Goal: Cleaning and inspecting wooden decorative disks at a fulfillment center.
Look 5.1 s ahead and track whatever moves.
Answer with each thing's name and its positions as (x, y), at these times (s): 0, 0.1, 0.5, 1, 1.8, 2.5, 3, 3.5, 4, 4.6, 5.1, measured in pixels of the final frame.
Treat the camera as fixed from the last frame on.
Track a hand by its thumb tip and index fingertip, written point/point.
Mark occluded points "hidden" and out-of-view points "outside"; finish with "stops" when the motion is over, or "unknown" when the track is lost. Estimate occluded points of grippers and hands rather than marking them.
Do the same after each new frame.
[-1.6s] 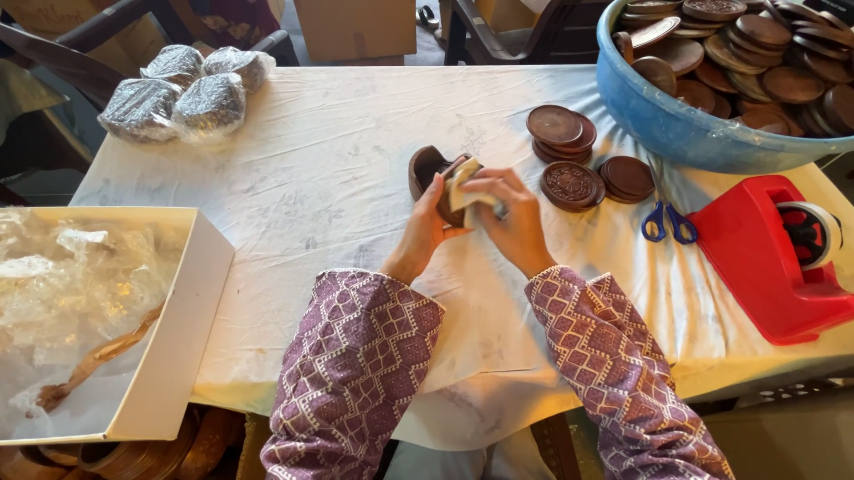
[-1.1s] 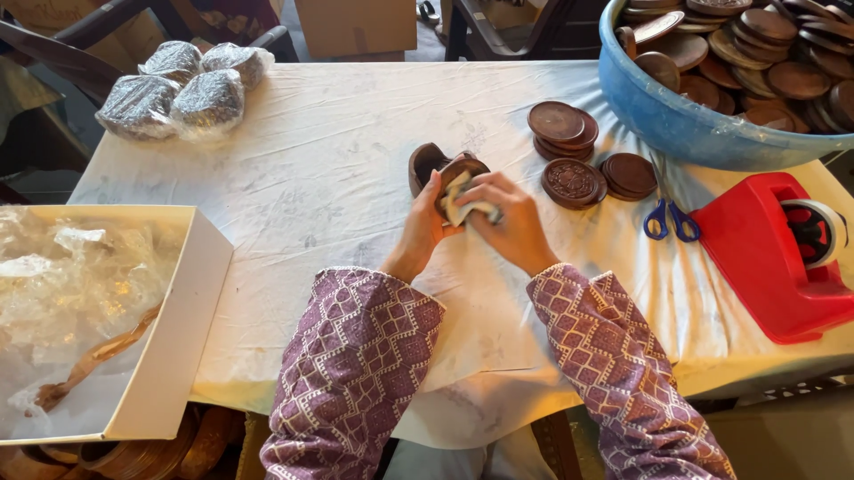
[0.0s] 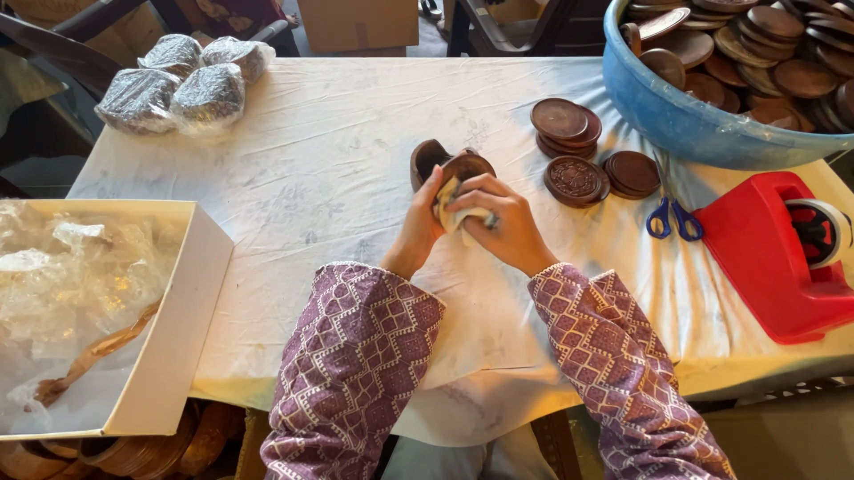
cream wiping cloth: (458, 208) (462, 206) (457, 206) (463, 170) (506, 188) (469, 167) (471, 168) (472, 164) (483, 168) (510, 169) (494, 172)
carved dark wooden disk: (466, 180) (461, 178) (465, 179) (456, 182) (457, 177) (458, 176) (449, 169) (458, 178) (466, 173) (478, 165) (474, 178)
left hand: (433, 167)/(464, 162) (430, 163)/(460, 158) (430, 168)/(462, 166) (431, 165)/(463, 163) (433, 165)/(447, 152) (423, 164)/(459, 165) (415, 160)/(448, 156) (431, 165)/(461, 165) (443, 169)/(468, 159) (464, 183)/(468, 154) (440, 170)/(469, 177)
right hand: (469, 215)/(455, 201) (471, 218)/(456, 207) (470, 212)/(453, 197) (459, 202)/(457, 164) (485, 180)/(490, 158) (481, 186)/(472, 149) (489, 188)/(474, 155) (485, 184)/(474, 146) (455, 195)/(491, 135) (498, 176)/(505, 140) (500, 180)/(493, 151)

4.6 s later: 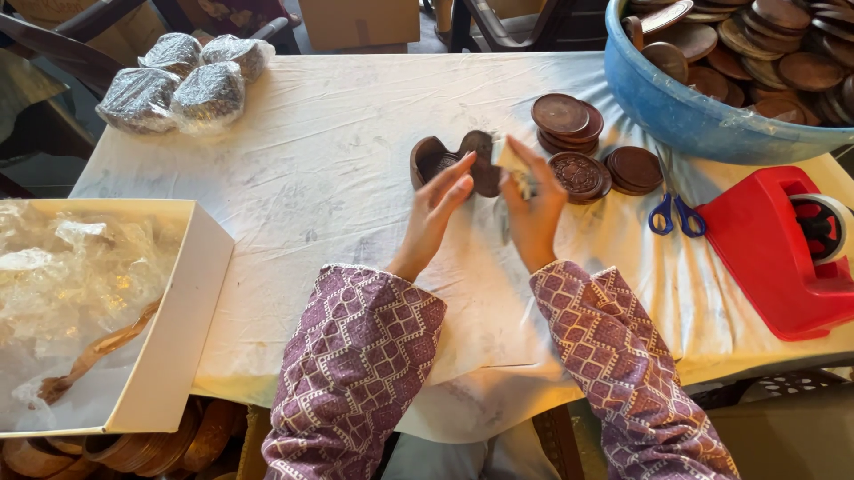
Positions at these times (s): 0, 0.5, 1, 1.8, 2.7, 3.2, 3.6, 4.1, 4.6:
cream wiping cloth: (512, 167) (497, 170) (467, 174) (464, 187) (509, 168) (522, 174) (523, 170) (525, 169) (554, 174)
carved dark wooden disk: (480, 163) (476, 177) (457, 154) (473, 166) (472, 171) (482, 174) (443, 163) stops
left hand: (467, 181)/(471, 152) (442, 168)/(472, 175) (424, 159)/(447, 156) (436, 168)/(462, 167) (435, 164)/(465, 167) (493, 214)/(458, 144) (461, 188)/(414, 148) (430, 178)/(420, 152) (422, 167)/(412, 146)
right hand: (501, 174)/(508, 138) (503, 178)/(495, 149) (478, 195)/(461, 169) (479, 201)/(459, 176) (503, 166)/(504, 134) (510, 161)/(515, 151) (517, 158)/(523, 144) (518, 157)/(524, 145) (543, 196)/(564, 157)

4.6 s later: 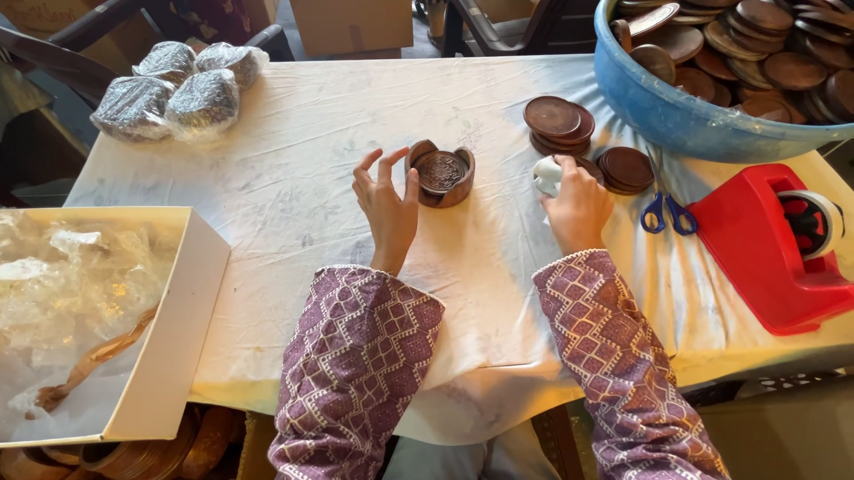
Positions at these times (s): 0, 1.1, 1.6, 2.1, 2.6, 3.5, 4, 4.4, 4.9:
cream wiping cloth: (547, 177) (471, 186) (459, 194) (466, 189) (474, 180) (474, 194) (471, 195) (450, 190) (444, 189)
carved dark wooden disk: (576, 173) (444, 173) (451, 169) (454, 167) (449, 171) (467, 178) (460, 176) (462, 177) (454, 169)
left hand: (416, 173)/(406, 152) (413, 166)/(458, 169) (413, 164)/(454, 161) (414, 161)/(456, 160) (412, 162)/(453, 159) (432, 169)/(467, 170) (424, 168)/(462, 167) (421, 171)/(461, 172) (412, 167)/(452, 167)
right hand: (536, 199)/(557, 160) (462, 198)/(484, 159) (471, 213)/(454, 193) (470, 202)/(461, 186) (481, 189)/(472, 177) (484, 198)/(473, 193) (478, 205)/(469, 198) (460, 216)/(445, 196) (457, 214)/(438, 190)

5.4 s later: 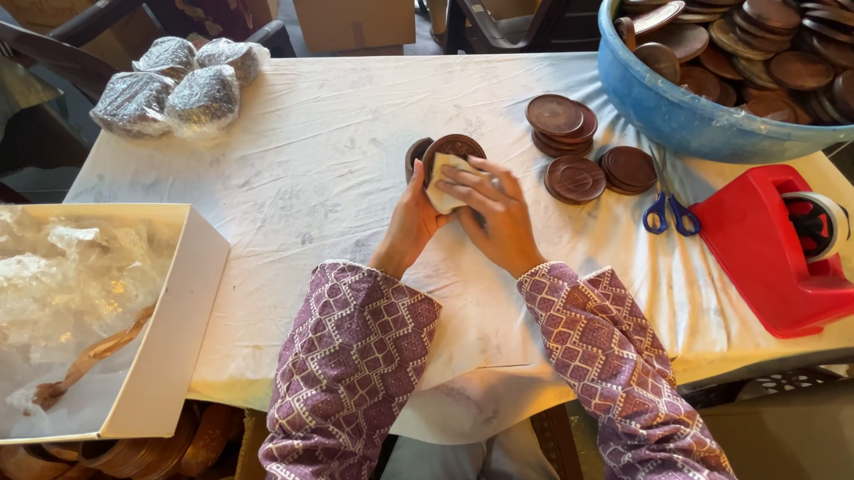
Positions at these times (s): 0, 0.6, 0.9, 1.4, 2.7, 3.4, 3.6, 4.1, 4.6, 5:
cream wiping cloth: (448, 183) (464, 180) (445, 190) (446, 188) (501, 172) (503, 178) (439, 207) (438, 197) (436, 195) (444, 192)
carved dark wooden disk: (454, 165) (459, 169) (460, 174) (462, 174) (466, 179) (443, 185) (451, 186) (453, 173) (462, 173) (469, 176)
left hand: (414, 163)/(452, 160) (422, 162)/(462, 163) (422, 166)/(457, 168) (425, 167)/(457, 169) (481, 211)/(468, 160) (437, 173)/(426, 174) (422, 179)/(432, 174) (418, 180)/(444, 178) (419, 180)/(448, 170) (429, 178)/(462, 172)
right hand: (463, 205)/(439, 181) (474, 198)/(460, 175) (460, 214)/(439, 188) (461, 213)/(440, 186) (491, 171)/(484, 155) (494, 184)/(506, 153) (453, 223)/(437, 196) (443, 223)/(430, 178) (440, 222)/(430, 176) (454, 210)/(444, 165)

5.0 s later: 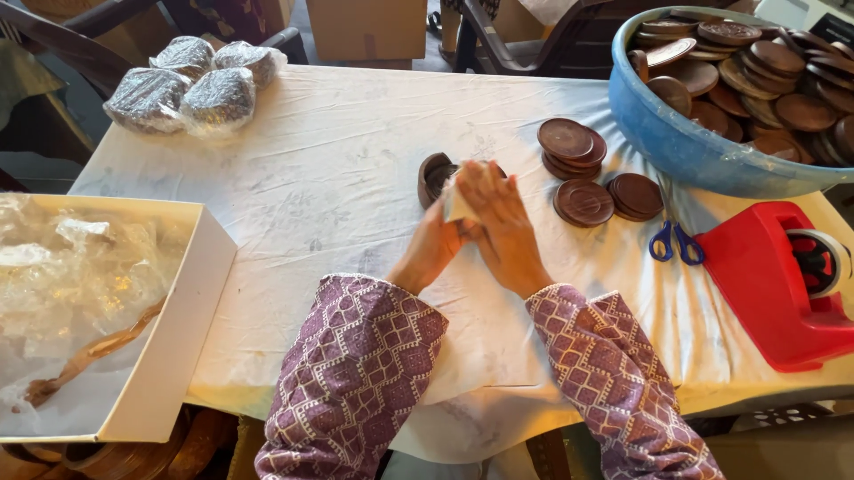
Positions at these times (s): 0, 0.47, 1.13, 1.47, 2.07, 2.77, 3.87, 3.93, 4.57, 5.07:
cream wiping cloth: (458, 200) (510, 171) (527, 192) (481, 188) (501, 186) (503, 193) (491, 210) (496, 204) (572, 191) (612, 172)
carved dark wooden disk: (480, 187) (501, 202) (482, 195) (471, 203) (461, 180) (455, 179) stops
reddish rimmed wooden disk: (584, 201) (584, 201) (584, 201) (584, 201) (584, 201) (584, 201) (584, 201) (584, 201) (585, 192) (633, 182)
left hand: (441, 187)/(473, 182) (485, 210)/(490, 180) (506, 234)/(456, 150) (488, 230)/(465, 167) (490, 206)/(437, 146) (470, 206)/(427, 157) (462, 223)/(434, 162) (467, 227)/(432, 157) (433, 176)/(402, 150) (437, 178)/(419, 155)
right hand: (466, 218)/(460, 175) (517, 185)/(504, 166) (512, 186)/(508, 181) (480, 206)/(484, 168) (516, 196)/(499, 166) (517, 195)/(500, 180) (490, 211)/(478, 179) (497, 207)/(488, 177) (551, 199)/(573, 183) (602, 169)/(619, 157)

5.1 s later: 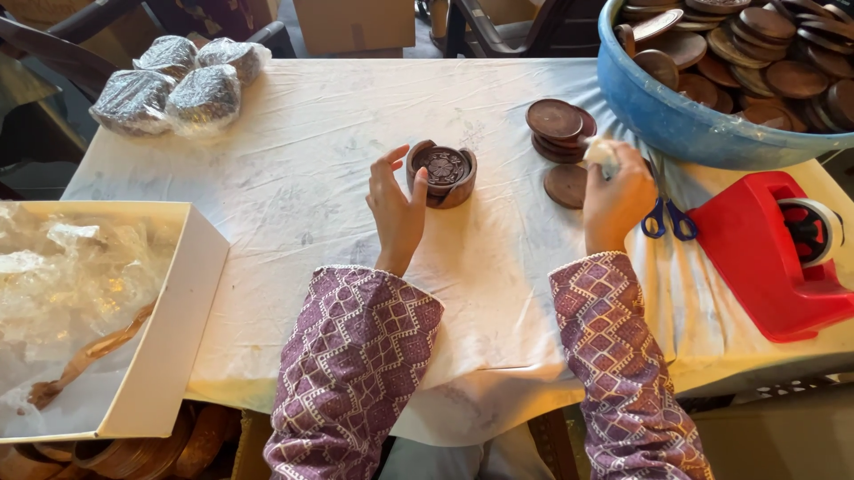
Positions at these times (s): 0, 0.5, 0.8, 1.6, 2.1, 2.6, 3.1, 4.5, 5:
cream wiping cloth: (602, 157) (567, 182) (556, 173) (549, 174) (551, 190) (453, 181) (462, 204) (477, 184) (479, 185)
reddish rimmed wooden disk: (622, 167) (639, 163) stops
golden-brown wooden disk: hidden hidden hidden (504, 163) (459, 195) (466, 183) (465, 179) (461, 184) (457, 181)
plain brown wooden disk: (568, 185) (569, 174) (543, 176) (552, 182) (557, 186) stops
left hand: (424, 171)/(404, 148) (427, 173)/(411, 153) (431, 174)/(424, 160) (443, 174)/(441, 157) (455, 186)/(456, 175) (434, 174)/(461, 175) (427, 169)/(458, 168) (425, 170)/(458, 169) (421, 168)/(451, 167)
right hand: (591, 155)/(608, 142) (551, 203)/(571, 174) (540, 179)/(549, 163) (526, 171)/(534, 159) (540, 207)/(565, 169) (473, 202)/(470, 175) (474, 220)/(457, 200) (488, 199)/(476, 188) (489, 198)/(480, 189)

